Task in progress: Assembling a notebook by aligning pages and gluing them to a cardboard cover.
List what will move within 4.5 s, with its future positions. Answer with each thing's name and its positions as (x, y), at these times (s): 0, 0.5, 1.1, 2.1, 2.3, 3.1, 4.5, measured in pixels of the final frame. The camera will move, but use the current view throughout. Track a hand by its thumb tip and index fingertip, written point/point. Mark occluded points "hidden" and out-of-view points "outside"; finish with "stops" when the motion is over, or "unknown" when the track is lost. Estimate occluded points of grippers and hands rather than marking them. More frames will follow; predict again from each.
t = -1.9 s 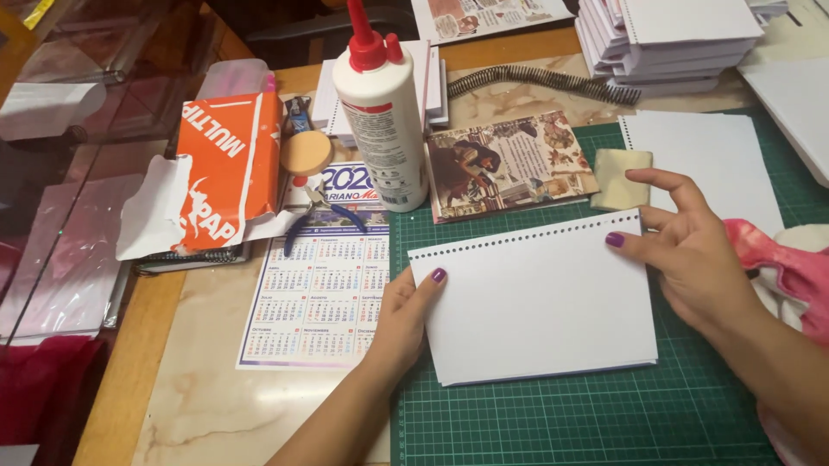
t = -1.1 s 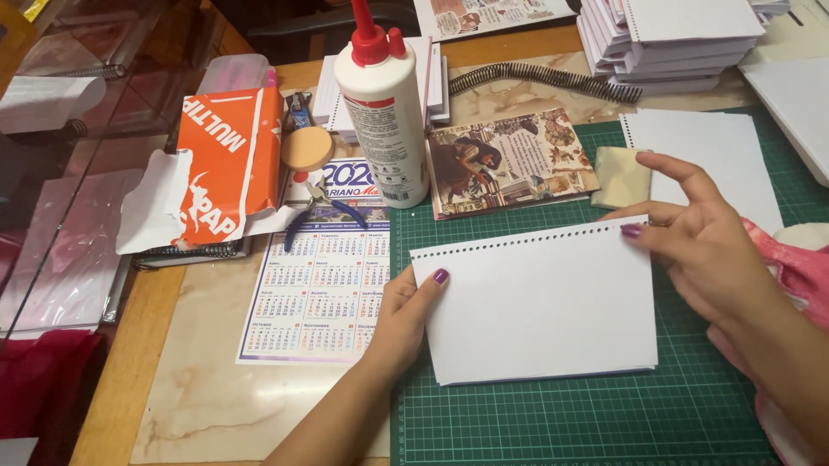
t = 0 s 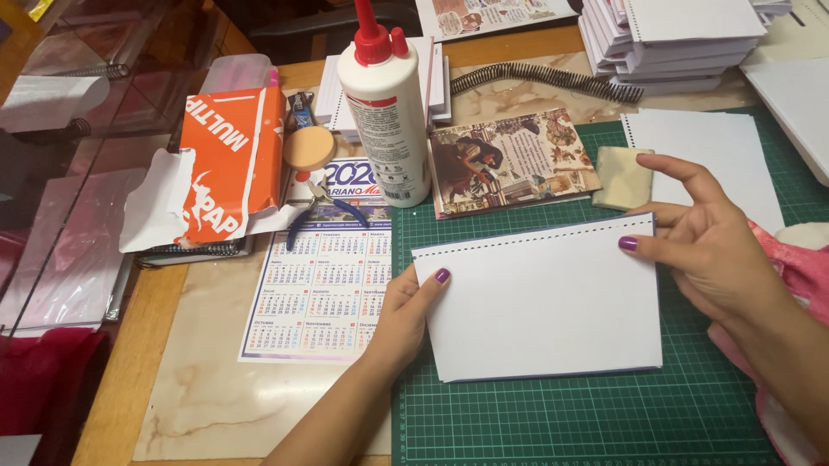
left hand: (443, 274)/(454, 268) (445, 275)/(459, 268) (444, 274)/(457, 268) (446, 276)/(457, 271) (445, 273)/(457, 267) (437, 265)/(456, 278) (460, 285)/(479, 286)
right hand: (625, 246)/(640, 158) (630, 255)/(635, 170) (630, 246)/(632, 169) (630, 242)/(636, 167) (629, 243)/(635, 165) (614, 243)/(610, 179) (578, 266)/(610, 178)

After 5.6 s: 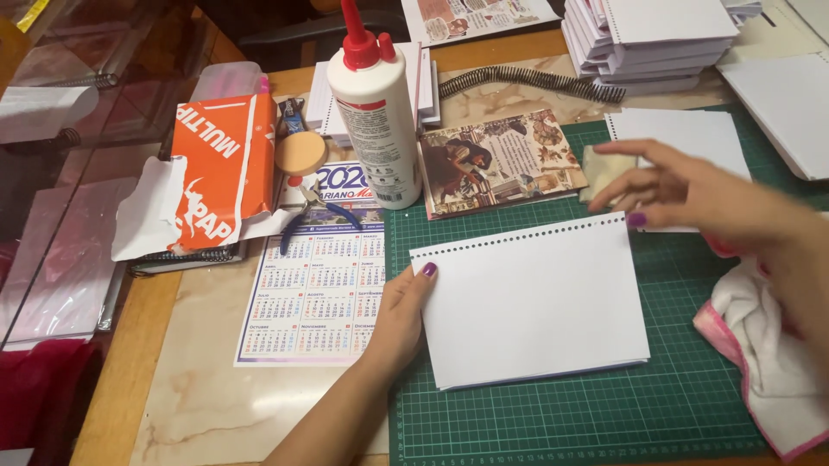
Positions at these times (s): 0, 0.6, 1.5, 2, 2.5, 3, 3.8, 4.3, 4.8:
white hole-punched pages on cover board: (530, 303) (536, 308) (528, 302) (523, 306) (533, 321) (529, 320) (532, 321) (534, 322) (534, 329)
left hand: (431, 269)/(450, 274) (435, 273)/(454, 277) (433, 269)/(452, 273) (431, 267)/(452, 273) (447, 273)/(454, 301) (442, 277)/(457, 294) (446, 273)/(462, 292) (447, 273)/(461, 290) (449, 276)/(463, 299)
right hand: (634, 226)/(593, 154) (596, 236)/(589, 164) (600, 235)/(578, 175) (597, 238)/(575, 181) (523, 243)/(490, 202) (432, 265)/(450, 259) (440, 258)/(466, 270) (461, 262)/(476, 271) (525, 271)/(551, 269)

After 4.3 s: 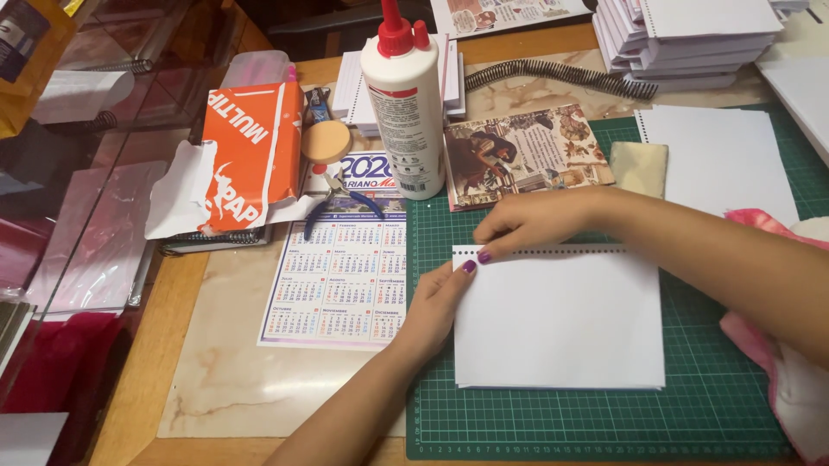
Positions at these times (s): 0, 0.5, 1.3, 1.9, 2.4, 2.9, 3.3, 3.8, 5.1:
white hole-punched pages on cover board: (558, 317) (557, 323) (544, 318) stops
beige rectangular smoothing pad: (637, 171) (637, 171) (637, 171) (637, 171) (640, 173) (664, 145) (569, 205) (556, 227) (488, 242)
left hand: (469, 265)/(483, 282) (472, 268)/(485, 291) (462, 263)/(479, 280) (425, 247)/(406, 282) (517, 313)/(516, 301) (511, 309)/(510, 302) (536, 346)/(529, 304) (540, 351)/(526, 312) (532, 345)/(525, 311)
right hand: (484, 254)/(499, 264) (549, 265)/(576, 265) (628, 254)/(596, 262) (636, 205)/(615, 209) (626, 198)/(617, 133) (695, 142)/(682, 103) (586, 207)/(581, 190) (553, 244)/(546, 220) (482, 257)/(455, 227)

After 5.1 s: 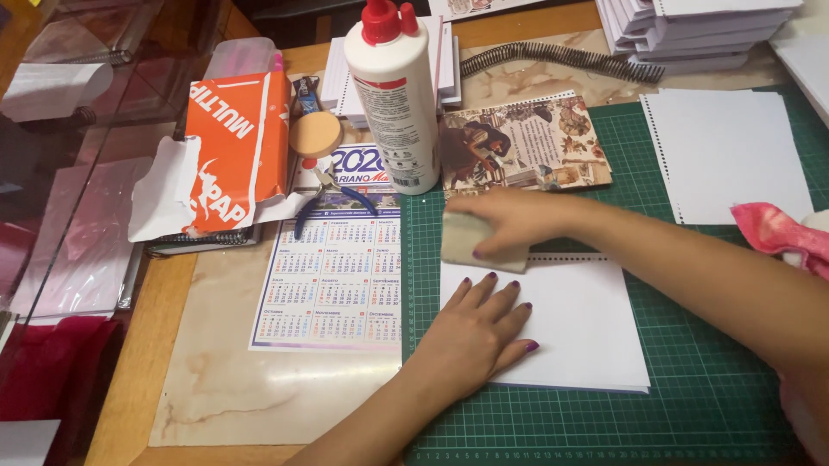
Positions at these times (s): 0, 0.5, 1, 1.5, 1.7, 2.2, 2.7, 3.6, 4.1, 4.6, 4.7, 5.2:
beige rectangular smoothing pad: (484, 242) (546, 240) (587, 235) (577, 223) (515, 244) (481, 230) (479, 224) (508, 236) (560, 241) (607, 202) (614, 191) (645, 192)
right hand: (480, 254)/(451, 223) (542, 250)/(525, 229) (584, 246)/(551, 203) (576, 235)/(542, 214) (510, 251)/(497, 238) (469, 237)/(461, 214) (461, 230)/(444, 197) (491, 247)/(488, 222) (543, 253)/(542, 226) (586, 212)/(589, 173) (595, 181)/(587, 151) (619, 141)/(572, 180)

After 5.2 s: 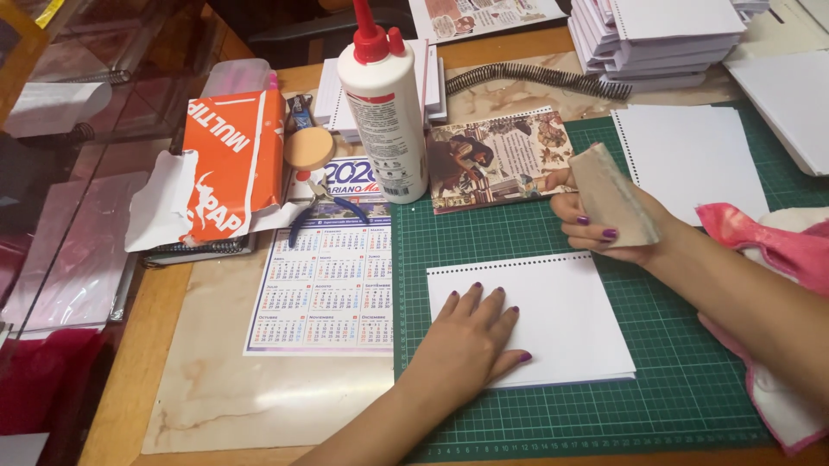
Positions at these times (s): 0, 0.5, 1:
beige rectangular smoothing pad: (613, 197) (578, 214) (482, 304)
left hand: (527, 357)/(512, 312) (535, 353)/(514, 319) (449, 328)/(430, 272)
right hand: (590, 152)/(549, 188) (573, 217)/(573, 185) (479, 321)/(465, 318)

